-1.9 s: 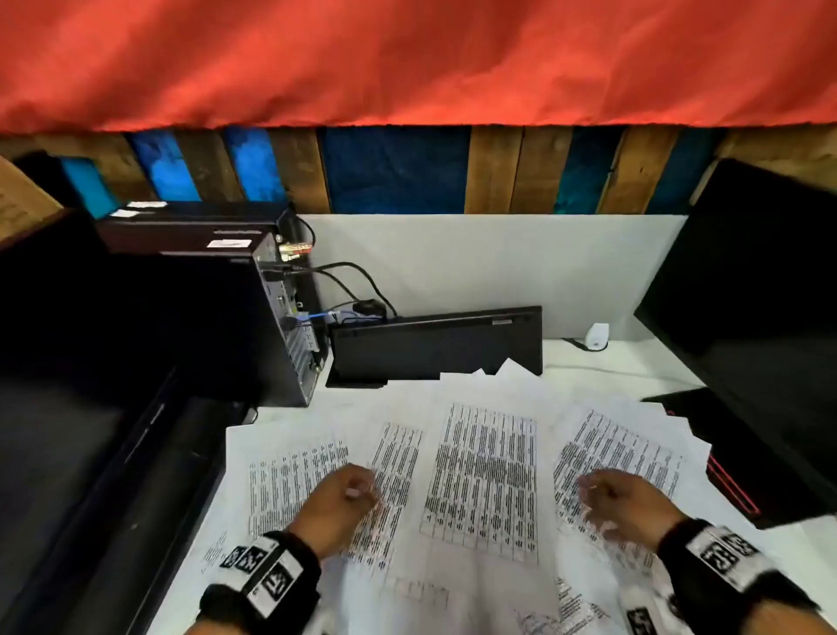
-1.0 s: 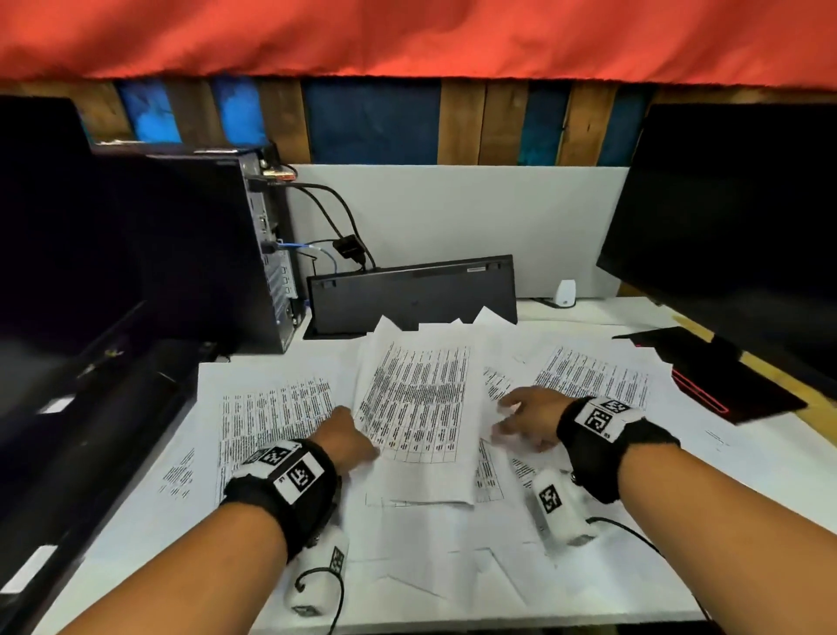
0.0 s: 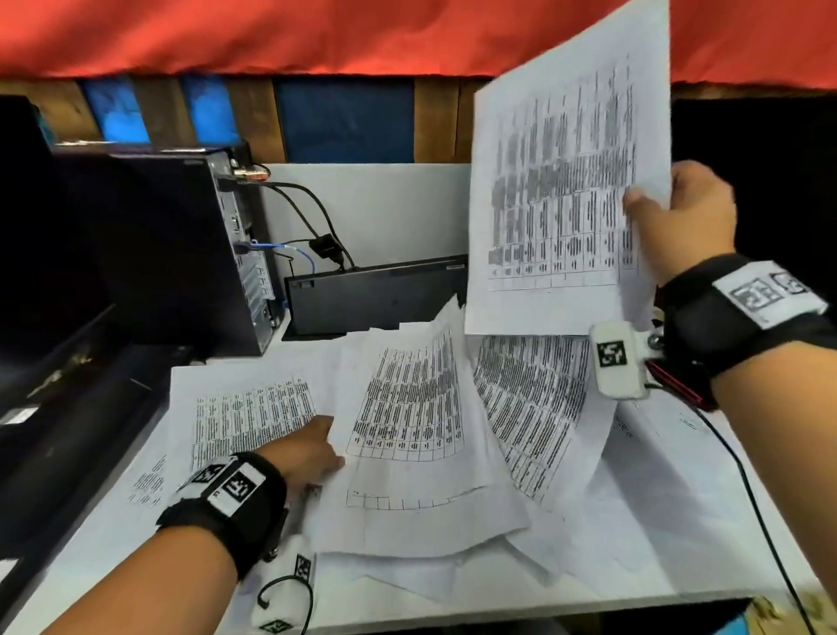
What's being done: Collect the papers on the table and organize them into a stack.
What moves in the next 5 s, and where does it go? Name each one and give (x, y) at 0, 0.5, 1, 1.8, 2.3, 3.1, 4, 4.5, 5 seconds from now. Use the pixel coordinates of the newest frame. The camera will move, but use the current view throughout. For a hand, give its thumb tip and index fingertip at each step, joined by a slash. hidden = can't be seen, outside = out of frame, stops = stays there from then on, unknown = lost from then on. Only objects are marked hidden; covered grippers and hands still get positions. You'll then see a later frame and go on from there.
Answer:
stack of printed papers: (412, 432) (385, 441) (418, 455) (439, 451) (483, 449) (437, 467) (436, 469) (438, 471) (485, 468)
printed paper sheet: (565, 183) (471, 381) (411, 439) hidden hidden hidden hidden hidden hidden
printed paper sheet: (249, 422) (249, 422) (249, 422) (249, 422) (276, 448) (438, 459) hidden hidden hidden
bunch of printed sheets: hidden hidden hidden hidden hidden (248, 436) (273, 448) (244, 331) (366, 430)
left hand: (340, 454)/(328, 426) (352, 430)/(334, 426) (347, 443)/(330, 431) (393, 446)/(381, 450) (242, 472)/(176, 452) (399, 443)/(377, 449) (244, 445)/(181, 448) (166, 305)/(167, 298) (304, 442)/(292, 415)
right hand: (633, 189)/(640, 184) (530, 361)/(535, 351) (553, 410)/(584, 411) (479, 442)/(512, 366) (524, 447)/(567, 379) (466, 433)/(472, 411) (477, 459)/(482, 429) (481, 454)/(484, 427) (486, 386)/(491, 414)

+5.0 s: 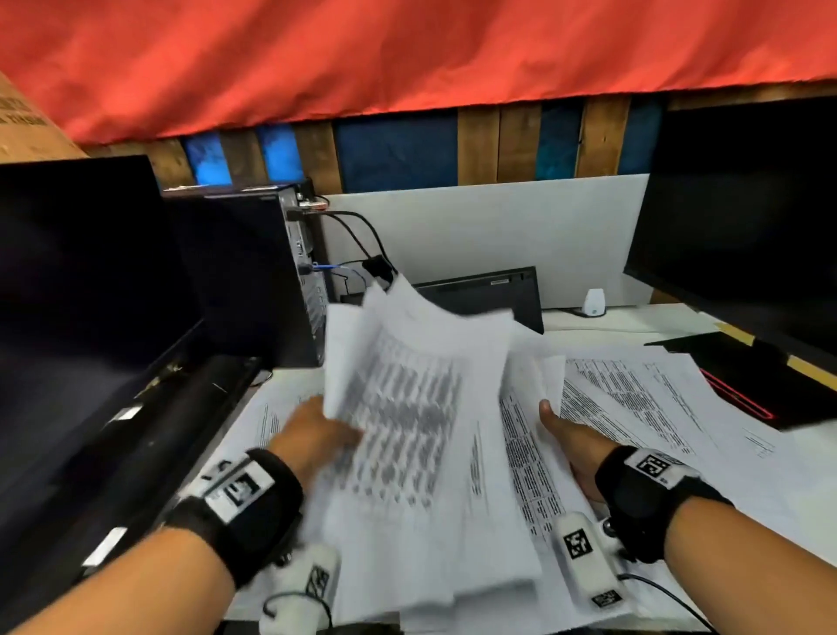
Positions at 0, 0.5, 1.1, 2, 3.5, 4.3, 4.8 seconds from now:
stack of printed papers: (530, 478) (470, 468) (430, 464) (443, 475) (461, 524) (465, 576) (459, 466)
bunch of printed sheets: hidden (624, 395) (569, 422) (594, 433) (587, 421) (496, 410) (450, 440)
left hand: (357, 442)/(346, 418) (422, 449)/(390, 436) (389, 474)/(368, 459) (386, 475)/(356, 454) (403, 526)/(384, 507) (386, 524)/(375, 524) (388, 451)/(368, 437)
right hand: (529, 395)/(536, 426) (522, 446)/(535, 395) (585, 441)/(646, 408) (645, 446)/(681, 430) (634, 457)/(689, 438) (584, 426)/(586, 400) (627, 426)/(671, 410)

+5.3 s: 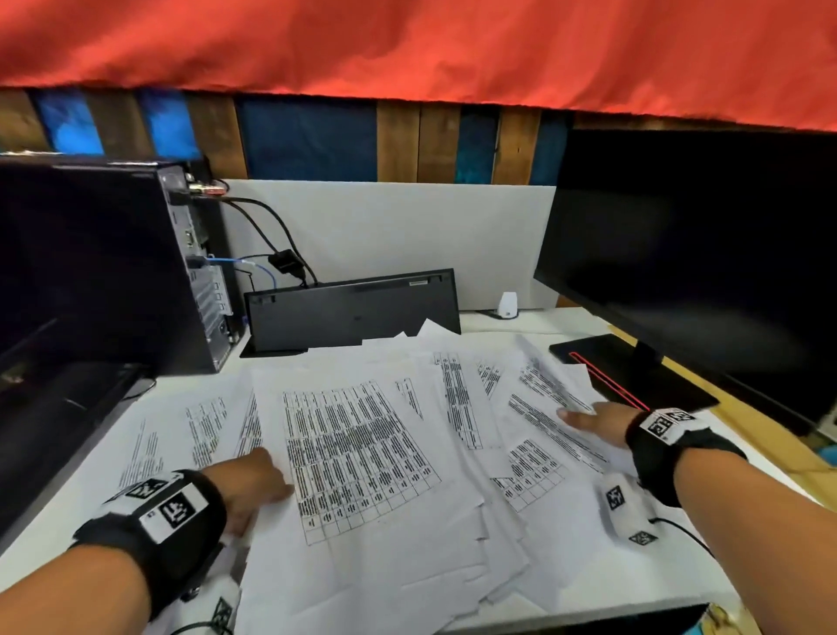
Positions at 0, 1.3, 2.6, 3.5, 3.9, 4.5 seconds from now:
stack of printed papers: (366, 484) (365, 465) (366, 463) (365, 482) (372, 489) (357, 477)
bunch of printed sheets: (543, 419) (540, 411) (488, 378) (457, 265) (375, 462) hidden
left hand: (289, 485)/(269, 466) (295, 485)/(275, 470) (292, 483)/(264, 459) (301, 454)/(266, 455) (294, 438)/(269, 434) (300, 480)/(234, 431)
right hand: (555, 411)/(596, 406) (467, 434)/(482, 412) (469, 403)/(516, 401) (527, 268)/(537, 253) (456, 446)/(496, 417) (443, 455)/(422, 453)

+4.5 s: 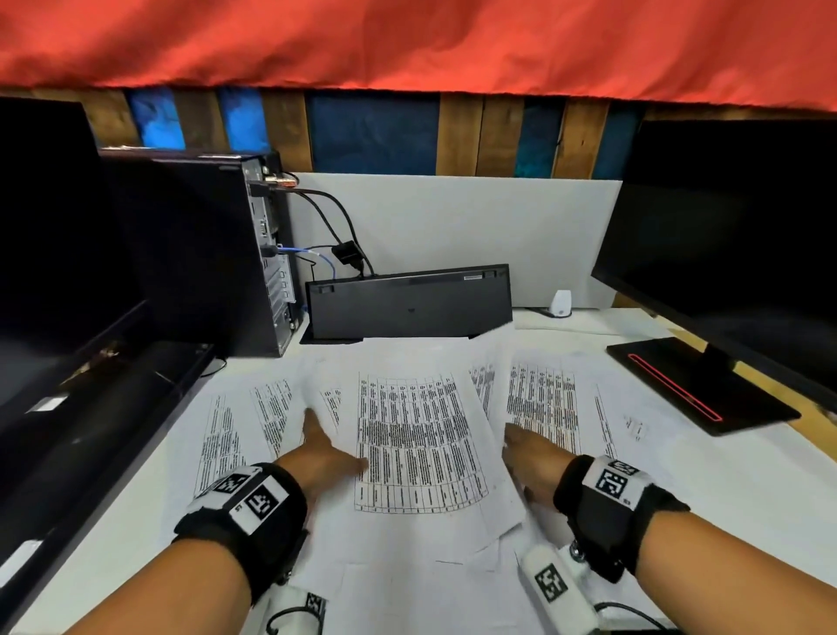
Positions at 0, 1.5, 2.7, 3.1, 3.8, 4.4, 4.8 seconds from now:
stack of printed papers: (418, 465) (422, 465) (417, 470) (414, 515) (425, 474) stops
bunch of printed sheets: (547, 406) (547, 406) (580, 264) (461, 404) hidden hidden hidden
bunch of printed sheets: hidden hidden (592, 467) (586, 455) (579, 440) (563, 402) (575, 372)
left hand: (365, 464)/(303, 413) (360, 466)/(323, 436) (353, 478)/(325, 442) (361, 391)/(352, 431) (373, 456)/(317, 434) (354, 446)/(307, 424) (353, 474)/(326, 437)
right hand: (503, 450)/(481, 447) (526, 445)/(515, 436) (636, 277)/(639, 279) (521, 400)/(524, 383) (612, 413)/(660, 419) (561, 425)/(594, 413) (607, 371)/(617, 365)

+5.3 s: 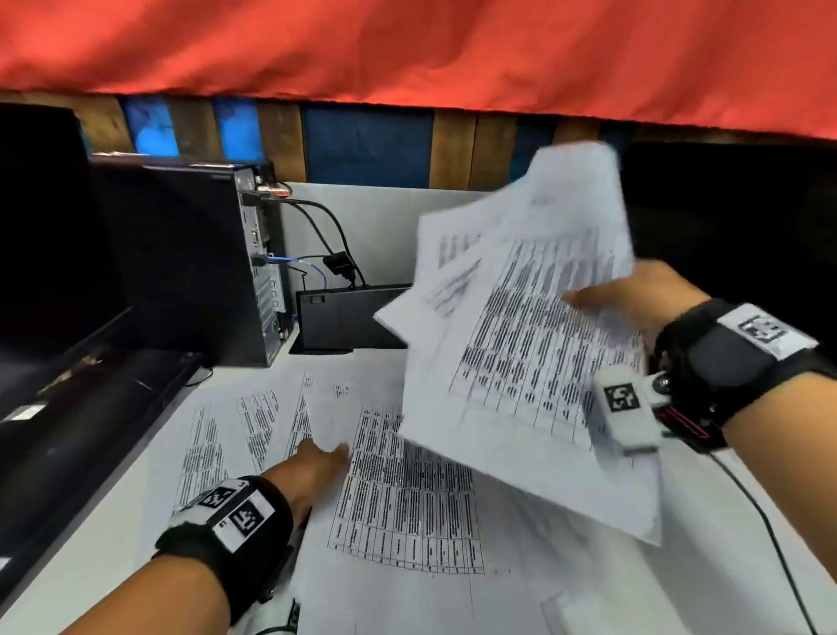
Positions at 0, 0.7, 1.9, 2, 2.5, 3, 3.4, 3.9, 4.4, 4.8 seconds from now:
stack of printed papers: (408, 504) (438, 499) (443, 496) (447, 496) (447, 493) (441, 492) (446, 493) (446, 493) (478, 490) (442, 469)
bunch of printed sheets: (536, 334) (455, 505) hidden hidden hidden hidden hidden hidden hidden hidden
bunch of printed sheets: (233, 439) (233, 439) (233, 439) (264, 424) (275, 438) (279, 430) (298, 386) (211, 259) (358, 425) hidden
left hand: (352, 447)/(334, 452) (369, 525)/(351, 458) (356, 473)/(338, 441) (304, 453)/(277, 426) (238, 440)/(212, 452) (243, 450)/(223, 456) (250, 415)/(256, 406) (91, 274)/(101, 256) (274, 418)/(272, 402) (395, 464)/(356, 450)
right hand: (561, 294)/(572, 274) (528, 432)/(528, 436) (494, 487)/(498, 452) (496, 482)/(504, 457) (480, 483)/(506, 452) (482, 483)/(504, 452) (487, 483)/(505, 452) (485, 475)/(506, 443) (494, 445)/(517, 449) (482, 452)/(520, 445)

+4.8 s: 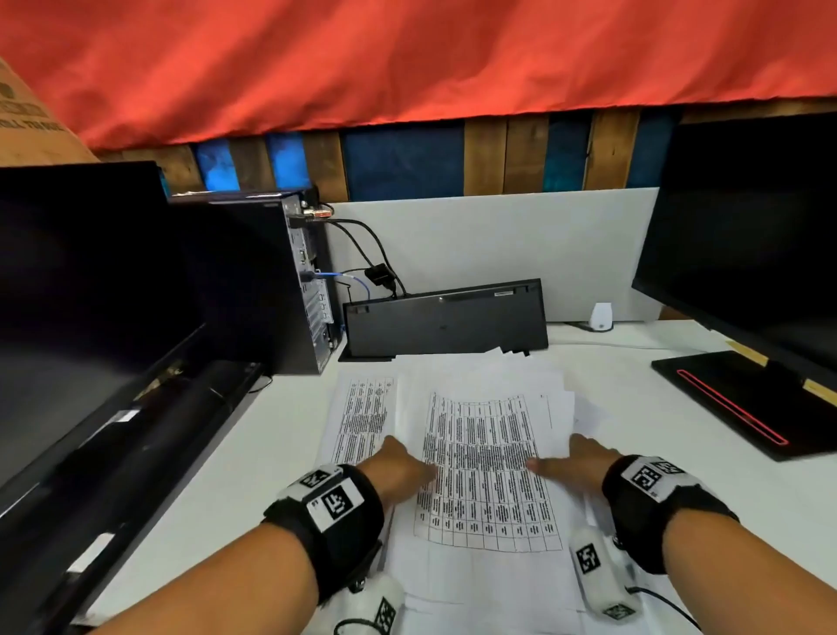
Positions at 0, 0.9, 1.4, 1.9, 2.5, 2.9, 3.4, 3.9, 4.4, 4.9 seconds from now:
stack of printed papers: (481, 471) (477, 466) (510, 474) (458, 487) (425, 486) (413, 489) (418, 478) (423, 470) (404, 490) (449, 450)
printed paper sheet: hidden hidden hidden (552, 415) (552, 415) (541, 416) (539, 400) (530, 324) (501, 369) (485, 450)
left hand: (433, 465)/(397, 452) (365, 428)/(360, 438) (368, 489)/(350, 466) (321, 475)/(322, 476) (372, 460)/(365, 474) (356, 504)/(346, 489) (359, 493)/(346, 473) (368, 457)/(337, 478) (353, 454)/(344, 466) (374, 437)/(372, 430)
right hand: (522, 455)/(565, 450) (541, 456)/(553, 447) (591, 416)/(608, 426) (549, 462)/(565, 455) (497, 460)/(511, 451) (560, 425)/(583, 415) (541, 410)/(574, 412) (572, 308)/(576, 310) (584, 297)/(581, 298) (511, 419)/(558, 413)

